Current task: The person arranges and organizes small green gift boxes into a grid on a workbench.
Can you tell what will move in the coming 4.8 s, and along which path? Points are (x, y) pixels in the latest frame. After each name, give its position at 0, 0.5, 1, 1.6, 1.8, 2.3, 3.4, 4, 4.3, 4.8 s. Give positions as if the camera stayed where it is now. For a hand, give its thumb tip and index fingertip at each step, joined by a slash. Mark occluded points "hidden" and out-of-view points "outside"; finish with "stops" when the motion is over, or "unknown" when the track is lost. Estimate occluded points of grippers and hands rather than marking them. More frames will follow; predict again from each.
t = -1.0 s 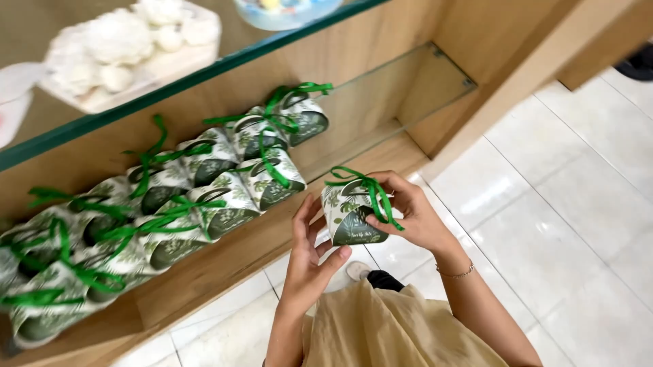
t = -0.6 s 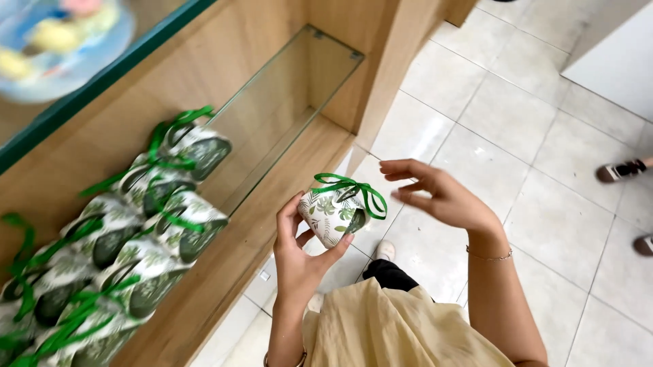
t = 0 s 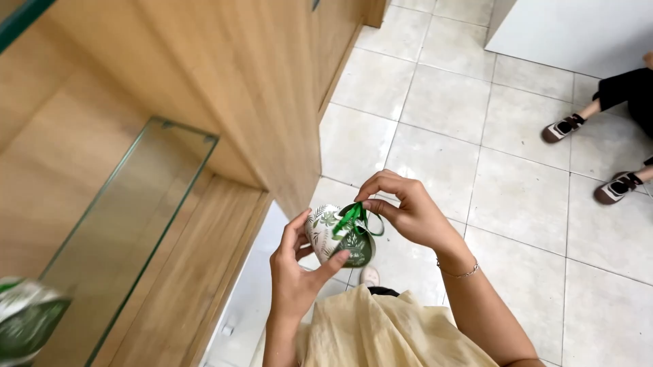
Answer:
small green and white gift box with green ribbon: (340, 236) (413, 207) (461, 131) (486, 62) (494, 35) outside outside outside outside outside
left hand: (346, 252)/(309, 210) (403, 190)/(403, 188) (444, 102)/(454, 133) (458, 55)/(479, 72) (465, 39)/(487, 55) (503, 12)/(507, 28) outside outside outside outside
right hand: (364, 207)/(359, 202) (449, 176)/(449, 174) (494, 114)/(494, 115) (525, 25)/(528, 22) outside outside outside outside outside outside

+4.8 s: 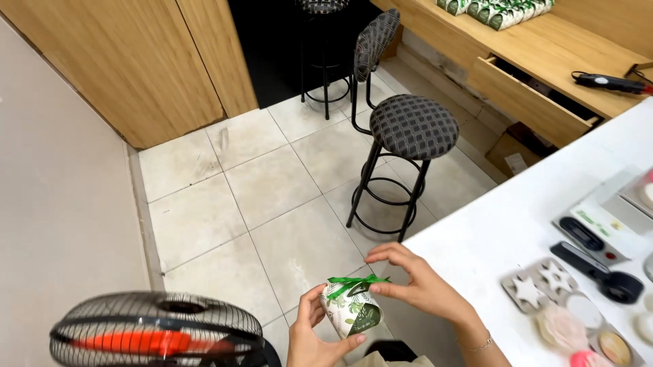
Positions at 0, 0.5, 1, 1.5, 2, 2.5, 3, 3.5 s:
small green and white gift box with green ribbon: (351, 308) (351, 214) (335, 144) (322, 84) (341, 60) (375, 12) (420, 4) outside
left hand: (363, 337)/(325, 284) (360, 238)/(329, 206) (330, 168)/(318, 159) (317, 89)/(317, 100) (333, 72)/(337, 80) (371, 16)/(373, 21) (415, 8)/(415, 13) (448, 21)/(445, 28)
right hand: (372, 288)/(366, 264) (353, 187)/(352, 179) (334, 103)/(338, 102) (327, 58)/(330, 59) (346, 32)/(349, 35) outside outside outside

